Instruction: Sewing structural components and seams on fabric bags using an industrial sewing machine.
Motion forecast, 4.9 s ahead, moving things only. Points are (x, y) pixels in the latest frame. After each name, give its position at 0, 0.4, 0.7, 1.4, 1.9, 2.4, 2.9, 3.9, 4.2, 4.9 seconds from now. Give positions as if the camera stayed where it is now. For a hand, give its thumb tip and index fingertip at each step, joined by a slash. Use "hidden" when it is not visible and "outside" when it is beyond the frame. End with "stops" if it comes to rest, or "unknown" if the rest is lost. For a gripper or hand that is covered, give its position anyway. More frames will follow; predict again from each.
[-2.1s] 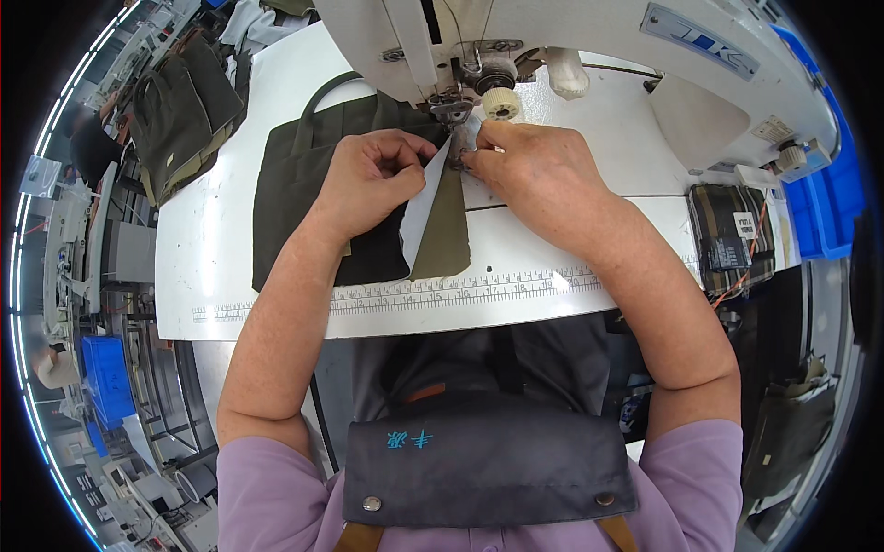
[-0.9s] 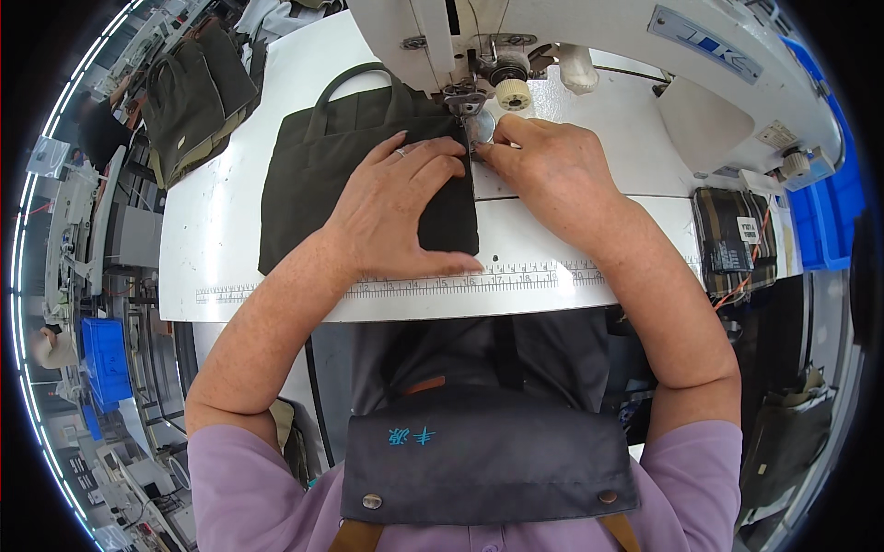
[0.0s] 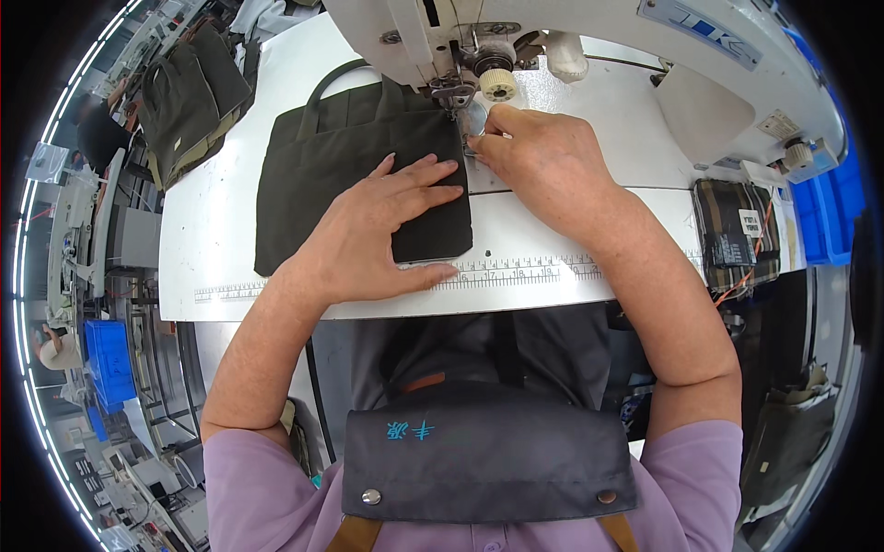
dark olive fabric tote bag: (362, 174) (359, 173) (359, 173) (361, 171) (357, 172) (352, 173) (355, 149) stops
black thread snips with orange cord: hidden hidden hidden hidden (501, 146) (495, 181) (497, 158) (519, 162) (510, 208) (515, 200)
left hand: (435, 259)/(449, 191) (407, 249)/(448, 196) (408, 222)/(463, 163) (399, 227)/(447, 168) (430, 251)/(454, 164) (425, 254)/(457, 167) (431, 214)/(454, 137) (441, 193)/(459, 141) (438, 187)/(439, 167) (441, 212)/(450, 202)
right hand: (486, 153)/(493, 146) (501, 156)/(490, 149) (488, 153)/(492, 145) (490, 154)/(488, 144) (501, 168)/(493, 144) (501, 180)/(473, 152) (505, 167)/(477, 129) (513, 167)/(488, 144) (499, 207)/(472, 194) (504, 205)/(481, 188)

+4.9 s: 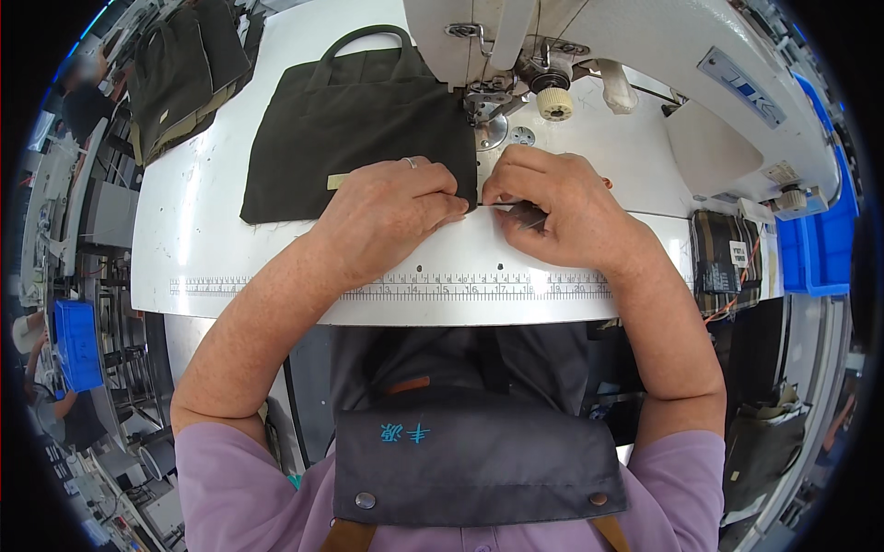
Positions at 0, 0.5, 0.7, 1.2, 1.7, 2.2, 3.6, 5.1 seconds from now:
dark olive fabric tote bag: (365, 135) (358, 136) (353, 132) (354, 132) (353, 102) (345, 87) (344, 177) (362, 190)
black thread snips with orange cord: (525, 214) (509, 222) (515, 218) (527, 224) (515, 181) (513, 176) hidden (579, 144)
left hand: (448, 218)/(459, 209) (446, 206)/(451, 195) (438, 212)/(452, 191) (410, 215)/(462, 207) (413, 158)/(468, 151) (406, 133)/(462, 122) (457, 189)/(465, 124) (669, 231)/(703, 198)
right hand: (512, 217)/(493, 198) (487, 200)/(481, 187) (486, 203)/(484, 192) (491, 218)/(491, 205) (504, 179)/(484, 147) (498, 175)/(487, 138) (520, 158)/(531, 120) (746, 288)/(750, 285)

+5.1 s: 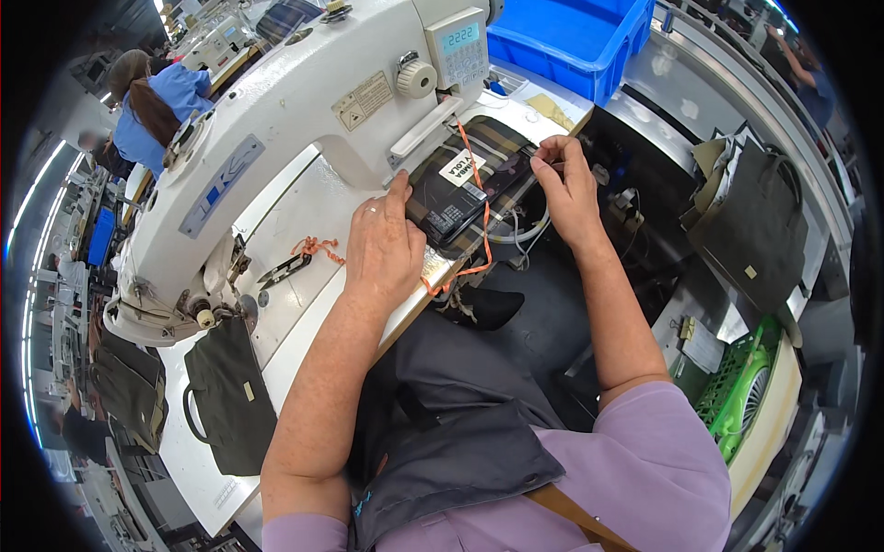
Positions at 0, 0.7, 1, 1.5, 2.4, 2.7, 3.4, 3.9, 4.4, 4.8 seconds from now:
dark olive fabric tote bag: (229, 395) (229, 395) (229, 395) (241, 405) (274, 408) (272, 410) (269, 411) (267, 410) (262, 406) (249, 412)
left hand: (405, 226)/(399, 175) (404, 245)/(394, 196) (273, 357)/(254, 325) (256, 350)/(239, 319) (296, 343)/(263, 310) (291, 345)/(259, 313) (293, 347)/(256, 319) (293, 350)/(257, 323) (286, 347)/(253, 316) (326, 410)/(274, 360)
right hand: (532, 159)/(544, 147) (552, 165)/(572, 136) (557, 168)/(567, 140) (340, 288)/(314, 260) (305, 255)/(294, 248) (298, 257)/(289, 250) (283, 318)/(268, 316) (277, 321)/(266, 318) (280, 322)/(264, 315) (318, 381)/(311, 372)

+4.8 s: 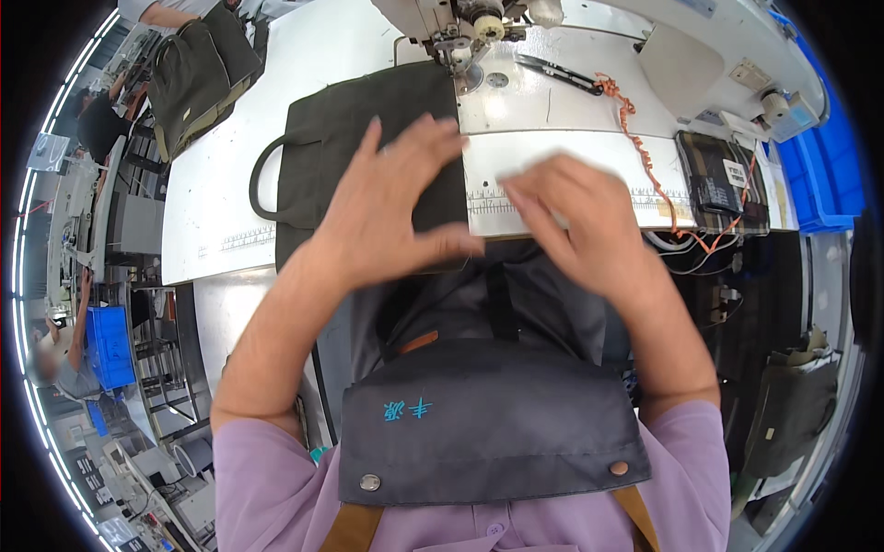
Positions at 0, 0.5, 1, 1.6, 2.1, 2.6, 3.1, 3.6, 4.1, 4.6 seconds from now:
dark olive fabric tote bag: (373, 171) (377, 181) (375, 180) (374, 178) (370, 172) (365, 172) (361, 131) (357, 85) (354, 68) (348, 59)
left hand: (470, 238)/(458, 143) (436, 263)/(442, 246) (437, 261)/(445, 250) (433, 260)/(448, 247) (364, 249)/(399, 218) (441, 220)/(454, 170) (449, 172)/(457, 123) (441, 99)/(436, 74) (438, 144)/(451, 125) (431, 109)/(448, 97)
right hand: (511, 205)/(512, 190) (458, 266)/(447, 261) (462, 260)/(463, 284) (485, 261)/(480, 241) (482, 255)/(469, 242) (494, 258)/(481, 247) (492, 209)/(485, 193) (476, 139)/(473, 130) (476, 130)/(472, 121) (474, 114)/(467, 94)

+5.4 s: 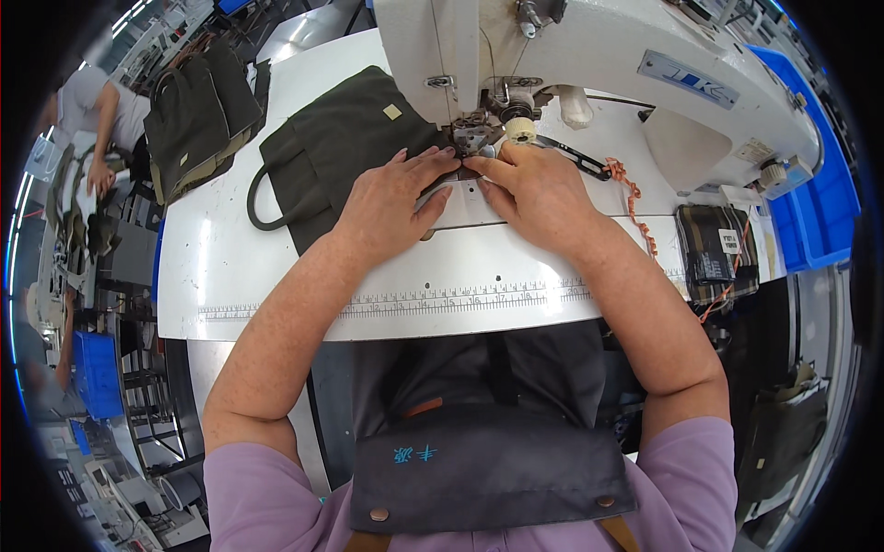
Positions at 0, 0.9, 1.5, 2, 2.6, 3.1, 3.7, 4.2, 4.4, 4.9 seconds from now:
dark olive fabric tote bag: (354, 160) (350, 155) (345, 208) (379, 257) (386, 239) (379, 230) (383, 231) (373, 211) (375, 190) (373, 179)
left hand: (439, 189)/(456, 163) (440, 190)/(453, 156) (444, 196)/(451, 167) (465, 225)/(451, 166) (462, 244)/(465, 207) (436, 245)/(452, 227) (455, 270)/(467, 223) (453, 239)/(468, 198) (455, 211)/(465, 180) (442, 193)/(459, 175)
right hand: (486, 185)/(477, 166) (490, 183)/(484, 167) (494, 183)/(485, 164) (488, 185)/(473, 166) (497, 188)/(487, 176) (495, 200)/(486, 189) (503, 213)/(486, 205) (498, 200)/(483, 187) (497, 188)/(485, 171) (492, 206)/(485, 198)

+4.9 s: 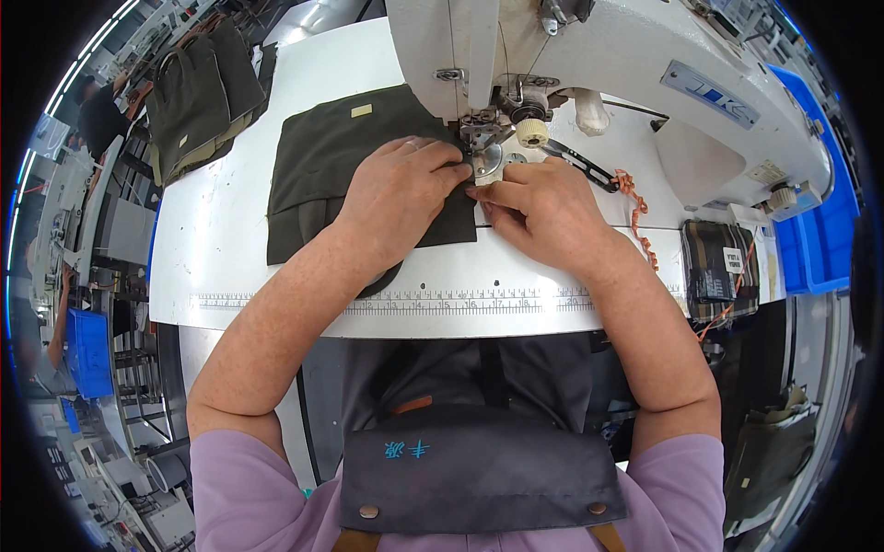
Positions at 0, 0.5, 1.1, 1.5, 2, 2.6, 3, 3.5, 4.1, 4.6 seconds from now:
dark olive fabric tote bag: (372, 172) (373, 174) (367, 158) (367, 139) (364, 134) (338, 239) (335, 254) (203, 276) (147, 353) (264, 419)
left hand: (441, 191)/(460, 173) (462, 219)/(459, 187) (469, 203)/(457, 167) (457, 168)/(454, 151) (452, 158)/(452, 146) (396, 322)/(404, 276) (282, 346)/(276, 332) (83, 337)/(98, 323) (88, 397)/(95, 384) (266, 447)/(250, 440)
right hand: (493, 208)/(486, 199) (497, 207)/(489, 195) (492, 194)/(484, 170) (496, 186)/(493, 170) (496, 185)/(493, 168) (506, 179)/(493, 164) (506, 170)/(491, 156) (514, 179)/(499, 162) (535, 159)/(517, 142) (543, 152)/(525, 137)

